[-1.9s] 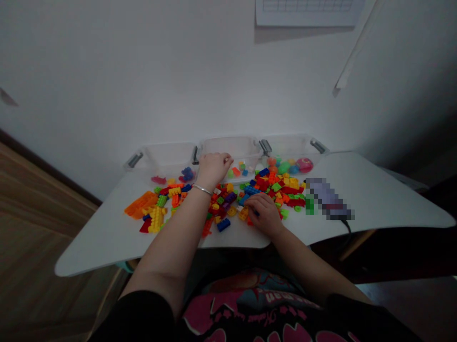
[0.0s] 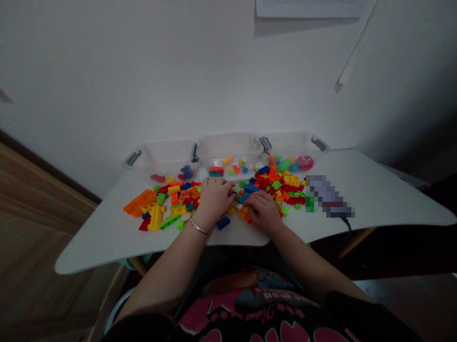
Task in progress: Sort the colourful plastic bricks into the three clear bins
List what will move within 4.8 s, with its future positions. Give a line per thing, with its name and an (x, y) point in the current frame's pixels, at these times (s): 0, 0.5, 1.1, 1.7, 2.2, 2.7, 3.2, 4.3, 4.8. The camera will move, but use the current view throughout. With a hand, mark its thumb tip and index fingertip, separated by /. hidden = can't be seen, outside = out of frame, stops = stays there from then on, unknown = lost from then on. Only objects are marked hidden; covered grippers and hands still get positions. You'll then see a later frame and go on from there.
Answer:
purple brick: hidden hidden (231, 189) (209, 140) (224, 165) (222, 167) (218, 170) stops
yellow rectangular brick: (229, 185) (229, 185) hidden hidden hidden hidden hidden (231, 184) (222, 140)
left hand: (235, 193)/(234, 186) (232, 200)/(234, 193) (231, 192)/(233, 178) (210, 143)/(204, 127) (223, 151)/(222, 154) (222, 157)/(224, 153) (234, 193)/(234, 187) (228, 186)/(230, 179) (216, 145)/(215, 140)

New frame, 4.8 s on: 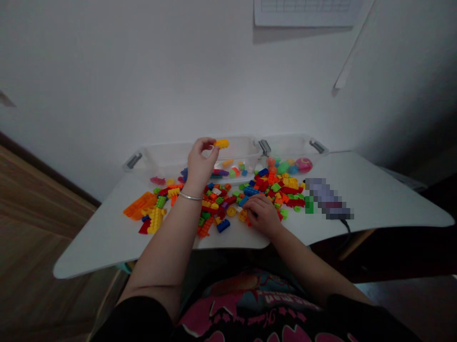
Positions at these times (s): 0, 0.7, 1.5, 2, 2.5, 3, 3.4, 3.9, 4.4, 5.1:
yellow rectangular brick: (221, 143) (227, 170) stops
rounded yellow brick: (231, 212) (231, 212) hidden hidden hidden hidden (234, 208) (176, 154) (171, 160) (171, 168)
left hand: (216, 148)/(215, 143) (222, 155)/(222, 158) (232, 208)/(233, 204) (234, 210)/(236, 206) (238, 211)/(237, 207) (235, 215)/(238, 205) (234, 211)/(239, 202) (182, 159)/(173, 149) (179, 161)/(175, 160) (198, 166)/(202, 158)

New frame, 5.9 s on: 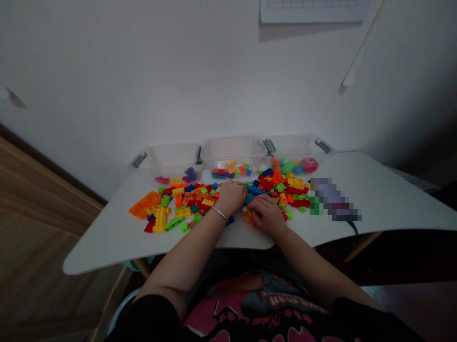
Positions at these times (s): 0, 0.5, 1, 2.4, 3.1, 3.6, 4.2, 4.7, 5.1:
small light green brick: (245, 194) (244, 194) (245, 190) (171, 153) hidden hidden hidden hidden hidden
left hand: (246, 191)/(243, 193) (240, 188)/(239, 190) (241, 185)/(242, 188) (176, 155)/(172, 149) (185, 159)/(180, 158) (218, 209)/(217, 202) (215, 212)/(218, 203) (221, 208)/(223, 201) (214, 209)/(214, 199)

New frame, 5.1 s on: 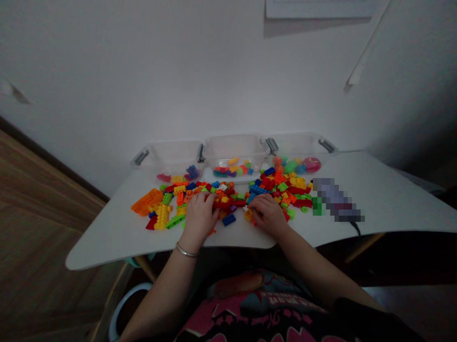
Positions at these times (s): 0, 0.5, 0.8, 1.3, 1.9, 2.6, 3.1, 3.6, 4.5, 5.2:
small yellow brick: (225, 199) (225, 199) (225, 199) (235, 200) (264, 171) (295, 142) (296, 152) (298, 161) stops
left hand: (216, 208)/(216, 198) (222, 206)/(227, 199) (226, 206)/(230, 201) (225, 207)/(230, 194) (226, 207)/(227, 188) (225, 207)/(226, 188) (225, 207)/(225, 188) (224, 207)/(224, 186) (226, 208)/(225, 186) (222, 196)/(224, 191)
right hand: (253, 207)/(247, 210) (252, 207)/(246, 203) (242, 205)/(239, 197) (239, 202)/(238, 201) (236, 199)/(236, 198) (297, 142)/(298, 142) (291, 150)/(293, 149) (240, 199)/(238, 188) (233, 208)/(232, 190) (238, 206)/(235, 189)

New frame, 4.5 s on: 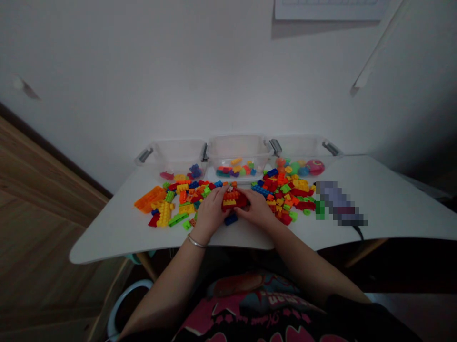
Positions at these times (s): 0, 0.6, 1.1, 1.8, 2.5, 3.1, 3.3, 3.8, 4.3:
orange brick: (231, 196) (233, 195) (234, 194) (233, 187) hidden hidden hidden (183, 171) (183, 171)
left hand: (228, 207)/(228, 186) (225, 195)/(227, 191) (226, 193)/(228, 190) (222, 187)/(223, 183) unknown

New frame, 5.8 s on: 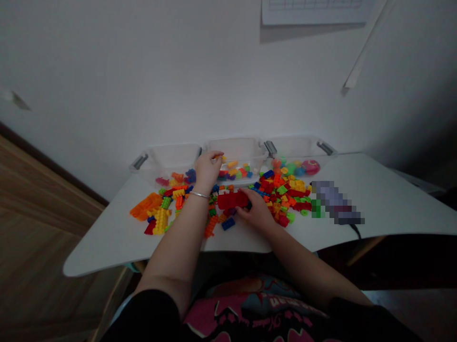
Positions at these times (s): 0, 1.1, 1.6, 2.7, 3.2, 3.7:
long narrow yellow brick: (220, 159) (220, 173) stops
left hand: (219, 157)/(223, 154) (225, 196)/(227, 183) (223, 208)/(227, 194) (227, 207)/(219, 184) (223, 208)/(218, 188) unknown

